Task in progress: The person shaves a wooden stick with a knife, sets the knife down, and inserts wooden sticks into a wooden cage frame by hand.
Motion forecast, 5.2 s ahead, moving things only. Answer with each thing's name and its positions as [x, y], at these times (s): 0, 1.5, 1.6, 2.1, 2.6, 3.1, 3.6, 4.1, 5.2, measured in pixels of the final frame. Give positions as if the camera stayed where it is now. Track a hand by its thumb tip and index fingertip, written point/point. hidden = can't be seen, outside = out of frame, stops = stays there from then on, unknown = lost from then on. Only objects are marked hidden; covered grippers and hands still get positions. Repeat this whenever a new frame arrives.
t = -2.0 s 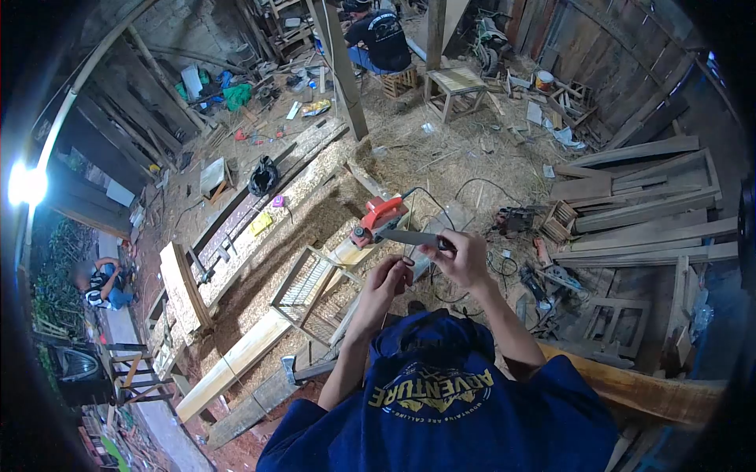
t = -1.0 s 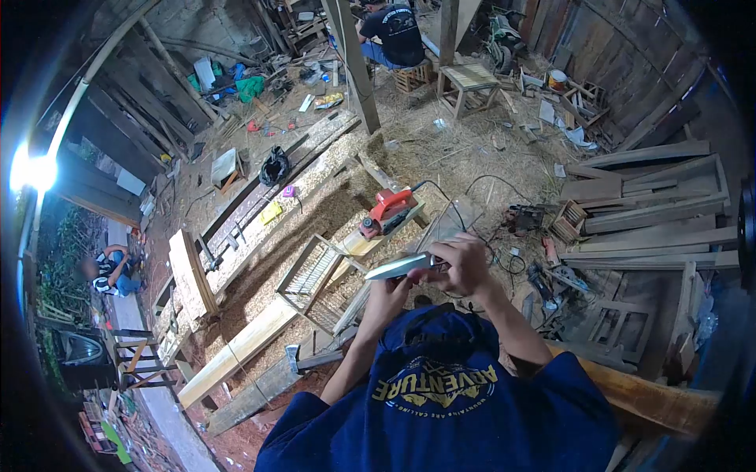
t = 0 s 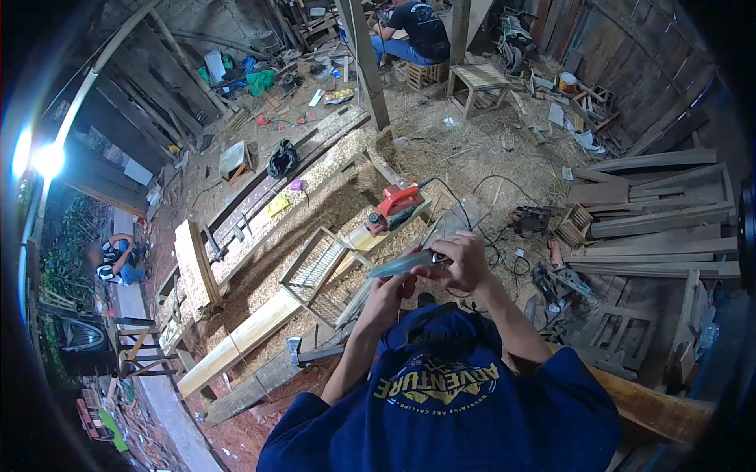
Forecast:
knife with dark handle: [411, 262] [364, 274] [347, 281] [294, 327] [289, 342] [282, 353] [286, 356] [288, 355] [282, 362]
thin wooden stick: [413, 273] [359, 288] [344, 295] [299, 334] [291, 350] [292, 355] [292, 361] stops
left hand: [407, 268]/[411, 250] [348, 290]/[357, 285] [335, 293]/[342, 293] [296, 330]/[302, 332] [291, 343]/[294, 338] [291, 350]/[291, 338] [291, 356]/[292, 341] [286, 357]/[290, 343] [284, 360]/[288, 346]
right hand: [416, 275]/[437, 256] [365, 284]/[389, 266] [349, 293]/[372, 274] [296, 338]/[313, 314] [291, 354]/[308, 334] [283, 364]/[299, 344] [288, 368]/[304, 347] [292, 365]/[302, 345] [285, 373]/[299, 352]

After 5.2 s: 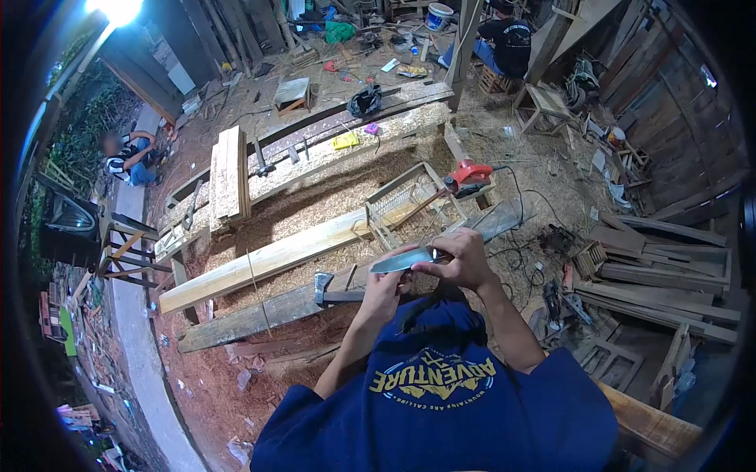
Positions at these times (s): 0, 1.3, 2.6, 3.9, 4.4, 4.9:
knife with dark handle: [411, 260] [440, 212] [409, 258] [423, 229] [404, 247] [381, 276]
thin wooden stick: [408, 270] [401, 265] [395, 271] [386, 267] [380, 261] [381, 286]
left hand: [405, 261]/[412, 247] [390, 267]/[397, 261] [385, 277]/[394, 263] [380, 272]/[386, 265] [374, 265]/[380, 261] [380, 278]/[384, 267]
right hand: [414, 272]/[433, 252] [441, 222]/[465, 218] [411, 268]/[429, 252] [425, 241]/[444, 243] [405, 257]/[423, 252] [387, 290]/[400, 266]

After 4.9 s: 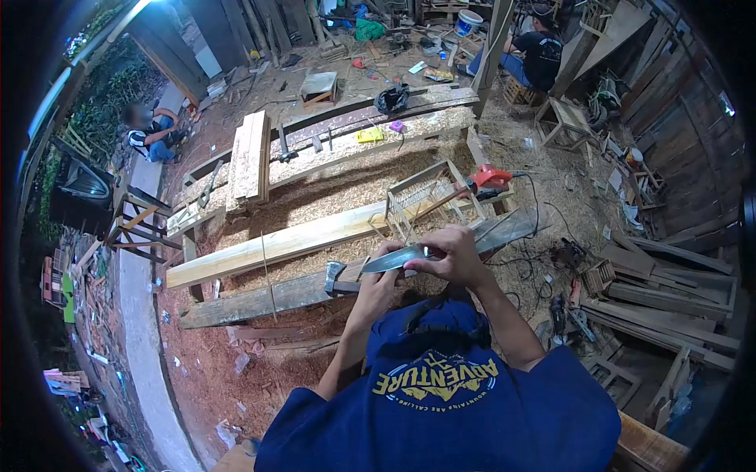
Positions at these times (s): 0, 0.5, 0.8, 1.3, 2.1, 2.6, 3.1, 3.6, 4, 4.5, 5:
knife with dark handle: [403, 257] [399, 250] [416, 220] [401, 236] [388, 251] [388, 243] [378, 240] [376, 255] [411, 225] [422, 248] [439, 235]
thin wooden stick: [400, 268] [396, 263] [385, 258] [384, 250] [378, 263] [379, 259] [373, 257] [375, 266] [393, 251] [419, 259] [424, 246]
left hand: [400, 261]/[406, 250] [392, 256]/[396, 251] [380, 259]/[388, 262] [377, 251]/[384, 250] [369, 262]/[376, 264] [376, 261]/[383, 263] [367, 264]/[374, 268] [371, 255]/[376, 252] [389, 259]/[396, 260] [414, 252]/[420, 251] [417, 249]/[422, 249]
right hand: [407, 271]/[422, 249] [406, 257]/[422, 241] [419, 232]/[437, 219] [405, 248]/[422, 234] [390, 263]/[409, 249] [391, 254]/[409, 239] [384, 246]/[402, 234] [382, 266]/[397, 247] [412, 235]/[425, 225] [427, 257]/[440, 239] [442, 244]/[459, 235]

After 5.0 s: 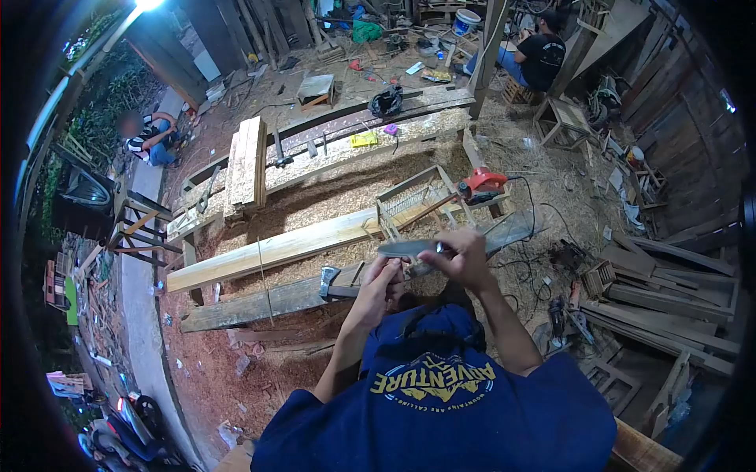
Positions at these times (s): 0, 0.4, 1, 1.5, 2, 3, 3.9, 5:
knife with dark handle: [417, 249] [392, 263] [431, 190] [405, 215] [412, 259] [435, 247] [312, 297] [286, 251]
thin wooden stick: [403, 260] [385, 276] [359, 279] [360, 261] [414, 270] [440, 272] [234, 369] [247, 283]
left hand: [396, 262]/[401, 262] [382, 271]/[387, 260] [355, 282]/[365, 282] [355, 262]/[365, 263] [412, 261]/[416, 251] [440, 279]/[444, 278] [234, 372]/[246, 375] [249, 281]/[251, 281]
right hand: [419, 259]/[439, 248] [392, 275]/[411, 258] [425, 202]/[440, 197] [400, 230]/[417, 227] [422, 272]/[436, 252] [453, 250]/[459, 232] [314, 314]/[316, 305] [285, 247]/[281, 239]

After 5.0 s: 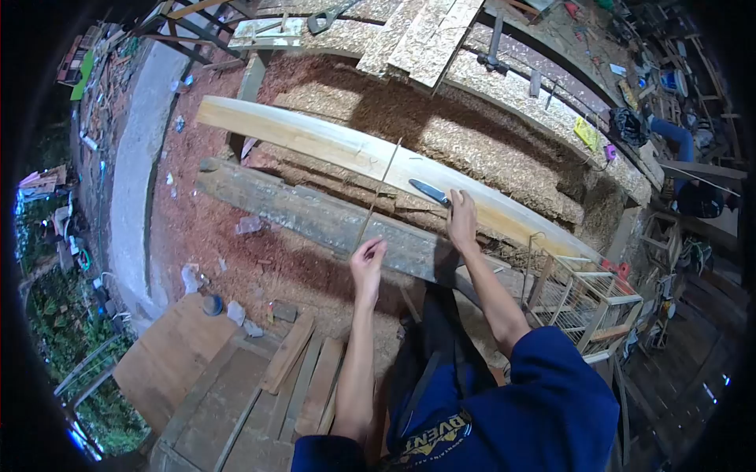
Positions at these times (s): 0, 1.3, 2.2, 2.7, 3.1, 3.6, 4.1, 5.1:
thin wooden stick: [377, 242] [508, 465] [630, 354] [631, 346] [629, 341] [614, 347] [625, 359] [608, 349]
wooden cage frame: [581, 307] [581, 307] [587, 299] [581, 297] [582, 303] [578, 293] [579, 315] [583, 282]
left hand: [384, 244]/[382, 239] [475, 468]/[480, 463] [604, 362]/[608, 352] [604, 341]/[601, 334] [602, 375]/[589, 379] [589, 356]/[590, 340] [602, 359]/[597, 345] [608, 318]/[611, 303]
right hand: [453, 207]/[453, 192] [519, 469]/[517, 463] [627, 356]/[627, 355] [632, 347]/[631, 345] [631, 342]/[629, 339] [613, 349]/[614, 345] [630, 356]/[627, 352] [618, 325]/[617, 316]

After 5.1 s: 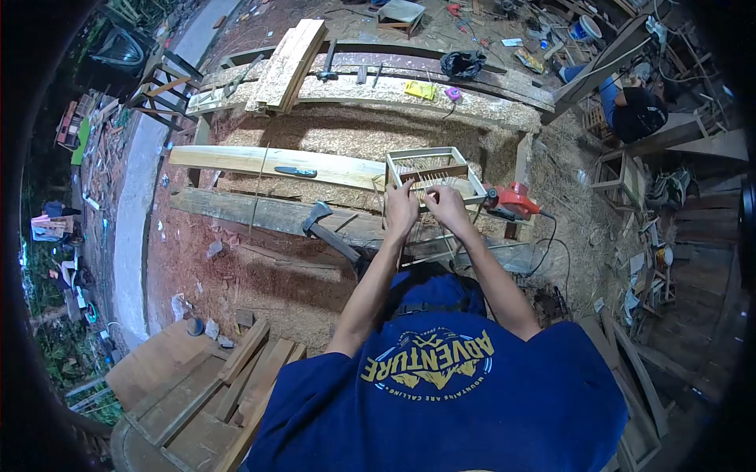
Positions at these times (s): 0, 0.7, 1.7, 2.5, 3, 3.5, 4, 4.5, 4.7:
thin wooden stick: [444, 234] [424, 235] [425, 239] [418, 240] [419, 239] [429, 242] stops
left hand: [410, 194]/[409, 180] [388, 193]/[390, 182] [384, 198]/[387, 185] [394, 202]/[396, 189] [394, 198]/[395, 184] [397, 203]/[397, 190] stops
right hand: [426, 197]/[429, 191] [418, 200]/[425, 201] [409, 206]/[414, 205] [409, 209]/[416, 208] [410, 203]/[417, 203] stops

